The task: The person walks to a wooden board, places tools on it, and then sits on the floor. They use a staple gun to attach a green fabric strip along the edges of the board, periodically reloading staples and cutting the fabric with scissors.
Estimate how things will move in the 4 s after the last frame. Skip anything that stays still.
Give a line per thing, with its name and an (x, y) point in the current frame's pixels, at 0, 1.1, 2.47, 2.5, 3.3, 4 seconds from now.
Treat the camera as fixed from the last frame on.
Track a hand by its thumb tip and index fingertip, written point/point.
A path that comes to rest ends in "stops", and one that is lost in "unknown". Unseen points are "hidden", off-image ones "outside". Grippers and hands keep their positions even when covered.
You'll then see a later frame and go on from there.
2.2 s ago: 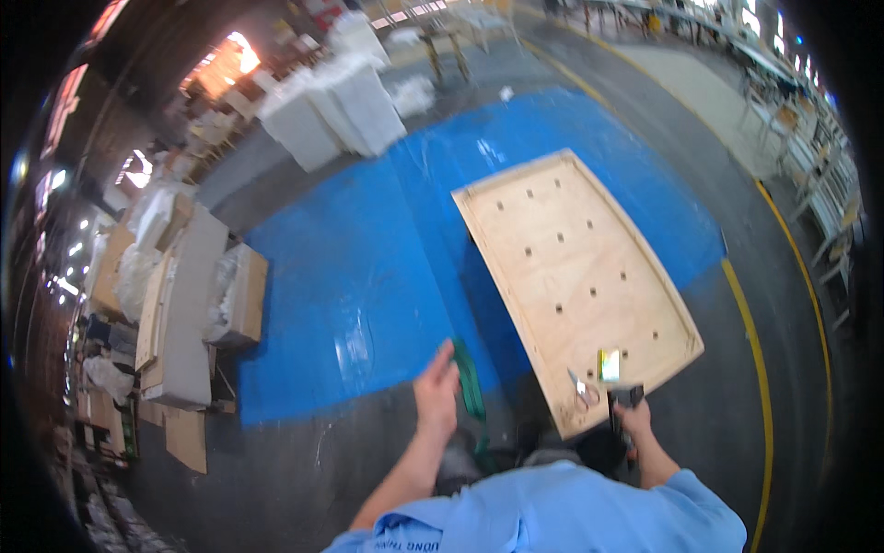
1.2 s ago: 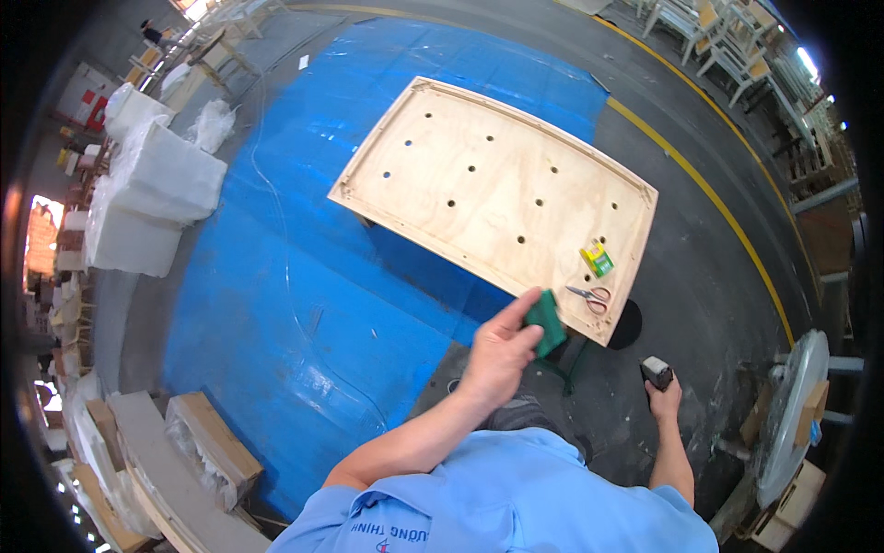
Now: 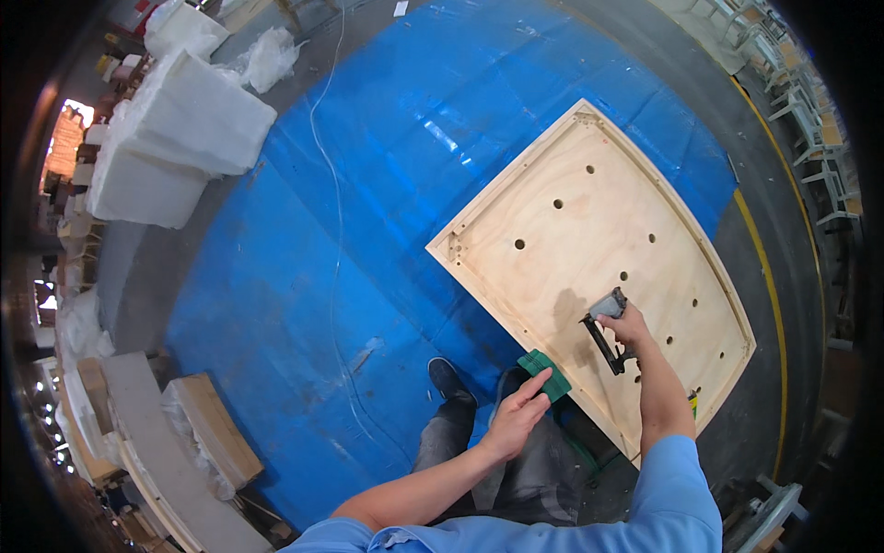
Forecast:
green fabric strip: (551, 383) (536, 317) (530, 304) (527, 302) (516, 295) (518, 300)
pneumatic staple gun: (608, 321) (607, 293) (598, 299) stops
left hand: (545, 398)/(548, 372) (523, 322)/(531, 301) (505, 274)/(506, 251) (501, 270)/(500, 247) (458, 231)/(449, 223) (465, 249)/(459, 240)
right hand: (596, 318)/(607, 309) (607, 283)/(622, 278) (502, 241)/(498, 238) (494, 235)/(490, 235) (469, 229)/(467, 215) (471, 246)/(467, 240)

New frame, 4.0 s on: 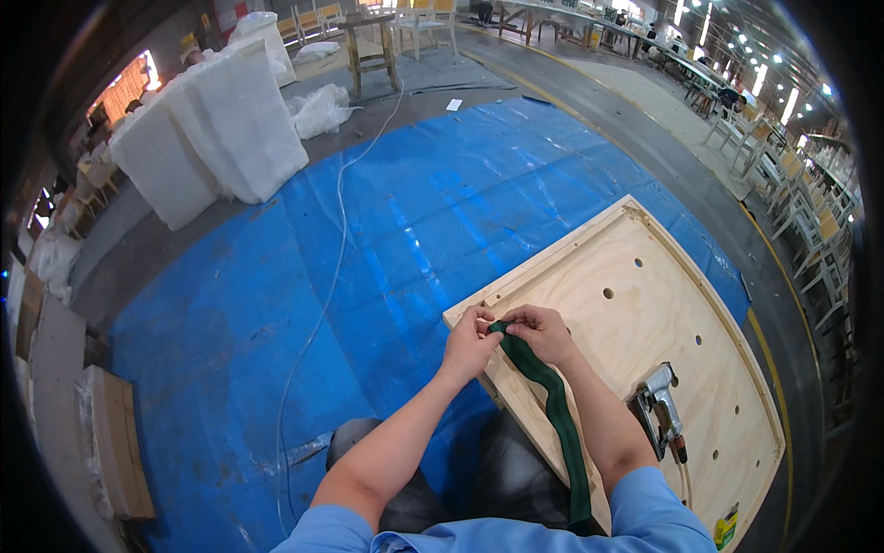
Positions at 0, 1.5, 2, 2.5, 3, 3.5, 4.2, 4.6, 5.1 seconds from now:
pneumatic staple gun: (660, 406) (660, 406) (660, 406) (660, 406) (660, 406) (657, 404) (648, 341) (556, 282) (528, 290)
left hand: (496, 330)/(489, 318) (506, 337)/(496, 305) stops
right hand: (505, 327)/(500, 318) (496, 291)/(498, 288) (500, 287)/(501, 285) (498, 286)/(499, 285) (500, 285)/(502, 281) (668, 387)/(676, 379) (641, 347)/(642, 324) (550, 285)/(551, 270) (510, 290)/(516, 268)

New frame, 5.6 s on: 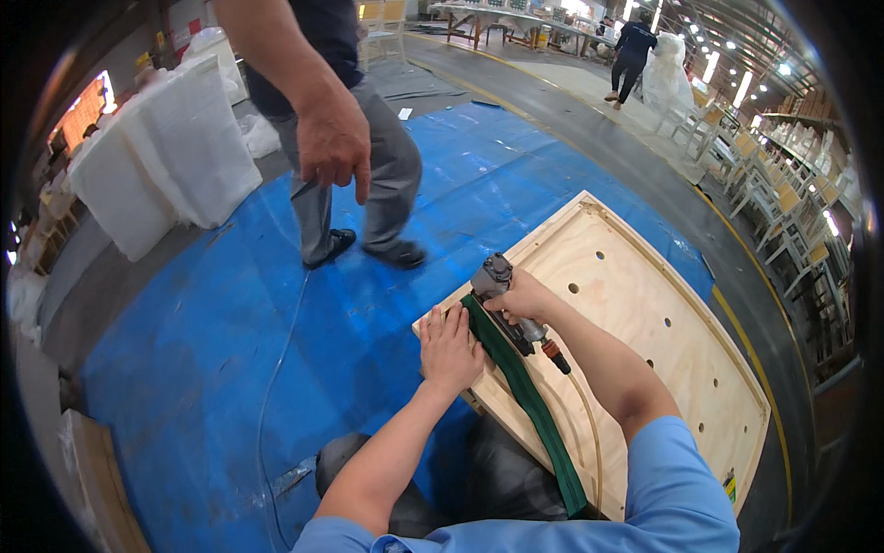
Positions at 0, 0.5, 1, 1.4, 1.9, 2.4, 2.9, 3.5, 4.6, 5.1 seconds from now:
pneumatic staple gun: (503, 296) (506, 297) (521, 295) (530, 304) (541, 303) (579, 334) stops
left hand: (480, 340)/(464, 307) (479, 342)/(466, 306) (480, 339)/(462, 305) (482, 342)/(466, 317) (482, 340)/(464, 313) (480, 340)/(464, 309) (473, 342)/(461, 312) (463, 327)/(462, 311) stops
right hand: (486, 307)/(487, 285) (483, 302)/(486, 288) (501, 289)/(505, 279) (509, 299)/(512, 293) (527, 290)/(529, 289) (571, 316)/(581, 327) (526, 304)/(528, 286) (478, 302)/(476, 293) (467, 290)/(470, 287) (464, 292)/(468, 288)

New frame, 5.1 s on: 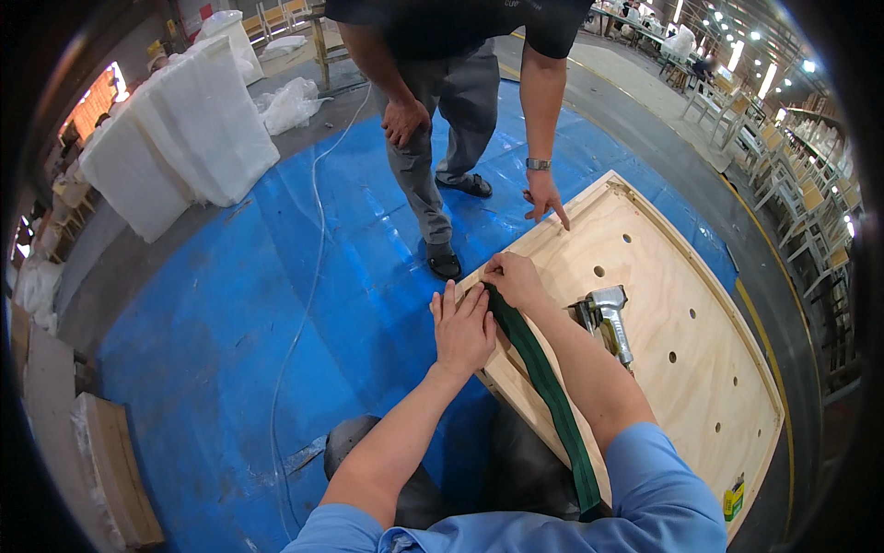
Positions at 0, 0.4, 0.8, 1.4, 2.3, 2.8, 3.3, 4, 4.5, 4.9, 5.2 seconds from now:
pneumatic staple gun: (608, 318) (608, 318) (608, 318) (608, 318) (608, 318) (608, 318) (608, 318) (605, 330) (598, 299) (519, 283) (509, 283)
right hand: (486, 273)/(492, 269) (487, 270)/(493, 266) (491, 271)/(495, 268) (512, 280)/(505, 266) (498, 291)/(496, 283) (495, 274)/(502, 273) (493, 273)/(501, 276) (617, 319)/(628, 314) (594, 294)/(596, 278) (512, 271)/(517, 266) (504, 276)/(509, 271)

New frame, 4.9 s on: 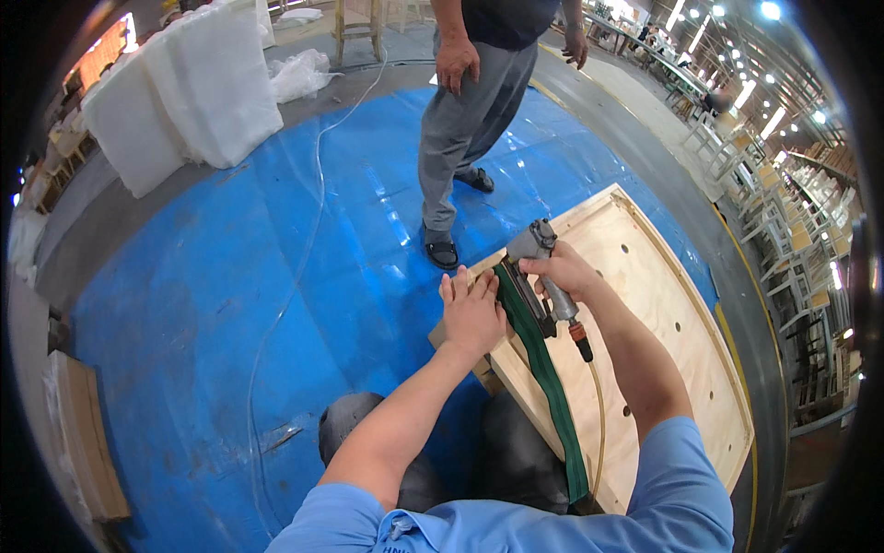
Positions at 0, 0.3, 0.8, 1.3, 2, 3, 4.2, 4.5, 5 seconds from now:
green fabric strip: (546, 377) (544, 376) (541, 375) (542, 379) (551, 372) (551, 372) (551, 372) (551, 372) (564, 389)
pneumatic staple gun: (536, 270) (526, 269) (523, 269) (520, 273) (607, 228) (388, 384) (482, 354) (587, 337) (626, 343)
right hand: (519, 261)/(522, 257) (510, 265)/(513, 262) (510, 269)/(512, 266) (509, 270)/(510, 265) (613, 184)/(603, 175) (383, 343)/(371, 310) (400, 340)/(404, 347) (503, 316)/(492, 317) (614, 306)/(601, 319)

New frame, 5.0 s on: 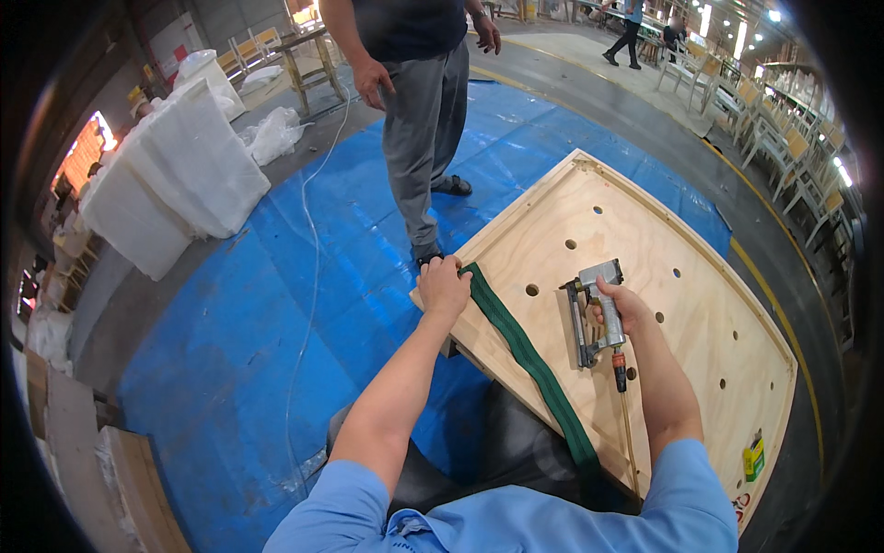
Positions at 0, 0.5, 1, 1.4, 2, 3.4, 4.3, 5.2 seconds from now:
green fabric strip: (535, 366) (522, 357) (509, 353) (509, 348) (506, 342) (505, 357) stops
pneumatic staple gun: (595, 307) (593, 312) (570, 291) (570, 291) (570, 291) (472, 263) (461, 268) (458, 271)
left hand: (462, 273)/(455, 267) (454, 280)/(452, 280) (451, 279)/(448, 272) (466, 298)/(460, 278) (475, 297)/(463, 273) (474, 295)/(461, 273) (472, 297)/(463, 281) (471, 297)/(464, 283)
right hand: (593, 272)/(586, 289) (595, 280)/(614, 281) (468, 268)/(471, 270) (464, 263)/(472, 260) (484, 252)/(492, 249) (474, 262)/(478, 253) (466, 267)/(472, 263) (465, 271)/(470, 267)

